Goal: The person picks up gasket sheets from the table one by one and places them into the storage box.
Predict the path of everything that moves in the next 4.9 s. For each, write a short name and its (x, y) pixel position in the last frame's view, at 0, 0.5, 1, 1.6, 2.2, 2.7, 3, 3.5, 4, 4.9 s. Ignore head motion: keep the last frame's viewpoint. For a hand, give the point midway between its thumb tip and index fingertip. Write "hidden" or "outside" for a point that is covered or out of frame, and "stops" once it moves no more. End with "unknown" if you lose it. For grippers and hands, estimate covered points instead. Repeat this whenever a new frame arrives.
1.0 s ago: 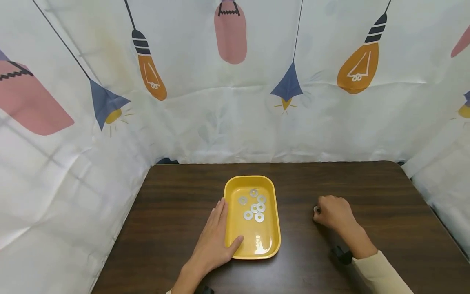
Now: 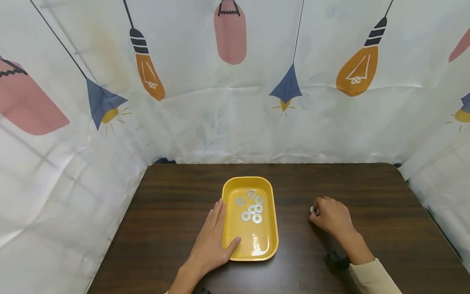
small round silver gasket: (313, 210) (313, 209) (309, 208) (298, 206) (287, 203) (281, 203) (277, 205) (268, 210) (260, 215) (253, 229)
right hand: (310, 216) (309, 215) (304, 214) (293, 210) (282, 208) (275, 208) (269, 209) (260, 214) (254, 219) (247, 222)

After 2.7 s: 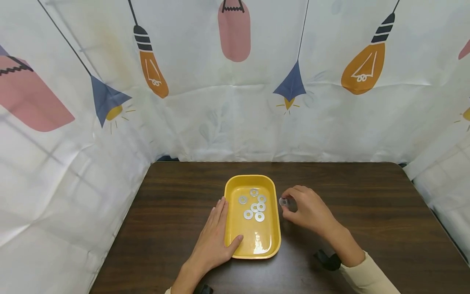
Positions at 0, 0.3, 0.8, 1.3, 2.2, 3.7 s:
small round silver gasket: (283, 202) (279, 203) (270, 209) (263, 214) (255, 227) (255, 227)
right hand: (278, 207) (272, 208) (263, 213) (256, 218) (249, 220) (288, 216)

